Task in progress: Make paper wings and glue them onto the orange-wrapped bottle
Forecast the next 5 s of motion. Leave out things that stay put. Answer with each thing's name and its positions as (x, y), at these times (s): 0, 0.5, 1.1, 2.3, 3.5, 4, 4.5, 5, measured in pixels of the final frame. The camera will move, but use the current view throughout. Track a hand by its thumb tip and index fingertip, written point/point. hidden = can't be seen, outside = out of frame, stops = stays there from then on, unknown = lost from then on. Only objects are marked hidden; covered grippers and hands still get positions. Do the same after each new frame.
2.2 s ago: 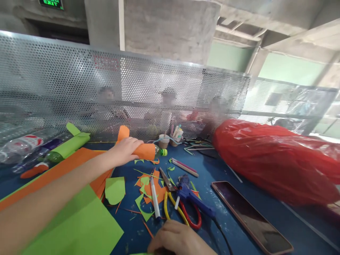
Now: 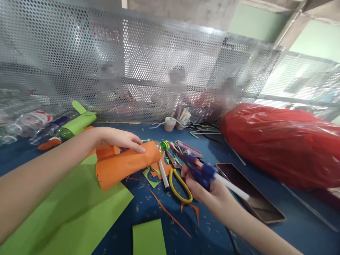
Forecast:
orange-wrapped plastic bottle: (130, 162) (131, 171) (133, 171) (131, 172) stops
blue hot glue gun: (201, 172) (199, 171) (197, 170) (190, 187) (193, 184) (189, 188) (195, 179) (190, 171)

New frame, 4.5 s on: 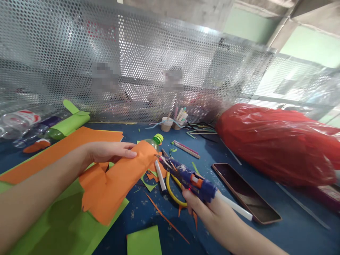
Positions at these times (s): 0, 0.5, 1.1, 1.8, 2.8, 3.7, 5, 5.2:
orange-wrapped plastic bottle: (124, 177) (124, 174) (124, 176) (126, 184) (126, 191) (127, 192) (128, 177) (132, 167)
blue hot glue gun: (193, 183) (187, 173) (187, 175) (185, 170) stops
green paper wing: (144, 242) (144, 242) (144, 242) (150, 228) (156, 213) (156, 212) (163, 168) (159, 147)
left hand: (139, 156)/(144, 156) (138, 157)/(144, 153) (140, 159)/(142, 150) (143, 170)/(148, 159) (145, 177)/(154, 164) (145, 179)/(154, 168) (139, 153)/(144, 141) (137, 146)/(141, 136)
right hand: (179, 187)/(174, 181) (193, 185)/(191, 178) (186, 185)/(185, 183) (164, 206)/(158, 207) (165, 194)/(162, 196) (163, 189)/(163, 191) (176, 178)/(176, 168) (177, 179)/(176, 169)

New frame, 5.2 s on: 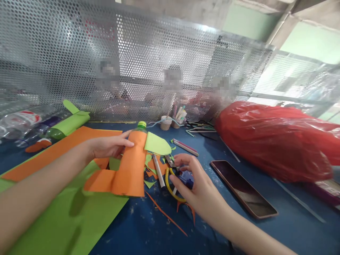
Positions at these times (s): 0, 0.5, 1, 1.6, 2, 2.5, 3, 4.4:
orange-wrapped plastic bottle: (132, 164) (150, 147) (154, 145) (149, 144) (153, 147) (150, 149) (148, 152) (146, 141)
blue hot glue gun: (185, 180) (185, 180) (185, 180) (185, 180) (191, 183) (192, 185) (192, 185) hidden
green paper wing: (157, 145) (153, 123) (146, 127) (138, 132) (141, 135) (139, 139) (138, 139) (131, 136)
left hand: (136, 144)/(140, 134) (142, 133)/(147, 136) (128, 131)/(135, 132) (127, 143)/(125, 143) (133, 149)/(126, 149) (133, 155)/(134, 146) (138, 156)/(134, 142) (124, 149)/(124, 143)
right hand: (175, 175)/(174, 166) (168, 183)/(170, 154) (182, 153)/(180, 147) (184, 147)/(187, 152) (189, 193)/(190, 176) (158, 149)/(148, 145) (149, 146)/(146, 143) unknown

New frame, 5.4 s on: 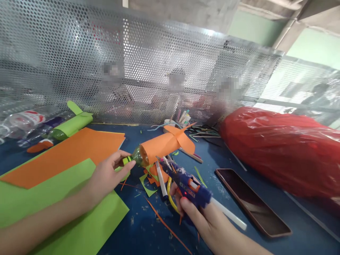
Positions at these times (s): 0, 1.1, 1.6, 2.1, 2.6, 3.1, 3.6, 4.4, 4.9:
orange-wrapped plastic bottle: (159, 147) (160, 148) (159, 148) (160, 148) (159, 149) (160, 149) (159, 147) (151, 141) (148, 139)
blue hot glue gun: (189, 186) (184, 192) (188, 183) (184, 191) (182, 195) (183, 193) (187, 184) (199, 195) (194, 191)
left hand: (134, 160)/(131, 158) (134, 163)/(132, 160) (134, 162)/(132, 159) (134, 163)/(132, 159) (135, 163)/(132, 160) (135, 163)/(132, 160) (135, 162)/(132, 160) (128, 149)/(126, 147) (125, 146)/(125, 145)
right hand: (178, 198)/(169, 191) (173, 204)/(174, 181) (178, 194)/(177, 179) (173, 203)/(173, 181) (171, 207)/(169, 184) (173, 204)/(171, 183) (177, 193)/(172, 179) (209, 205)/(204, 188) (193, 186)/(192, 183)

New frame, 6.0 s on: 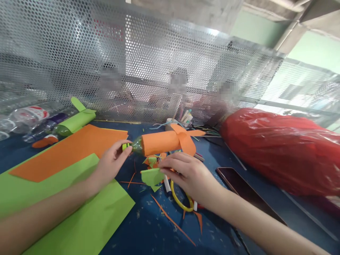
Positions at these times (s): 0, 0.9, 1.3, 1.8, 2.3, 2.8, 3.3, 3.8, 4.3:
orange-wrapped plastic bottle: (160, 143) (163, 148) (163, 148) (162, 147) (163, 150) (162, 150) (164, 152) (164, 153) (164, 155)
green paper wing: (152, 176) (155, 163) (156, 165) (157, 165) (160, 172) (158, 171) (158, 175) stops
left hand: (132, 147)/(133, 144) (137, 152)/(136, 148) (137, 151)/(136, 148) (136, 152)/(136, 149) (138, 153)/(137, 150) (136, 153)/(136, 149) (138, 156)/(139, 149) stops
right hand: (161, 169)/(157, 169) (165, 160)/(164, 162) (165, 159)/(164, 162) (167, 155)/(165, 158) (166, 156)/(159, 143) (160, 160)/(156, 143) (155, 164)/(156, 137) (154, 165)/(156, 142) (159, 174)/(151, 137)

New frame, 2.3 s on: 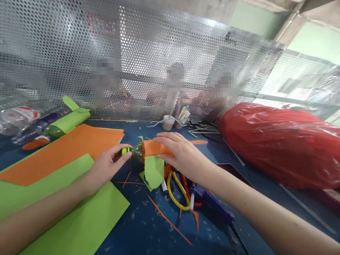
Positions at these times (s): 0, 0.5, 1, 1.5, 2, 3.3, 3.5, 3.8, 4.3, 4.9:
orange-wrapped plastic bottle: (158, 148) (158, 147) (159, 150) (159, 151) (159, 153) (153, 140) (146, 136) (147, 136) (147, 135) (158, 133)
blue hot glue gun: (205, 197) (205, 197) (205, 197) (205, 197) (205, 197) (205, 197) (205, 197) (201, 190) (200, 179) hidden
green paper wing: (154, 171) (153, 170) (153, 174) (152, 174) (153, 174) (148, 159) (143, 154) (144, 154) (144, 153) (158, 157)
left hand: (132, 152)/(132, 149) (131, 152)/(132, 148) (133, 155)/(134, 148) (133, 155)/(134, 149) (134, 156)/(135, 149) (127, 147)/(127, 142) (124, 144)/(124, 139) (124, 144)/(124, 140) (124, 144)/(124, 139) (131, 148)/(131, 146)
right hand: (161, 154)/(154, 141) (155, 158)/(151, 141) (150, 162)/(152, 135) (150, 163)/(151, 140) (155, 173)/(146, 135) (166, 143)/(168, 133) (195, 171)/(201, 172) (209, 204)/(202, 187) (205, 187)/(198, 175) (163, 159)/(164, 145)

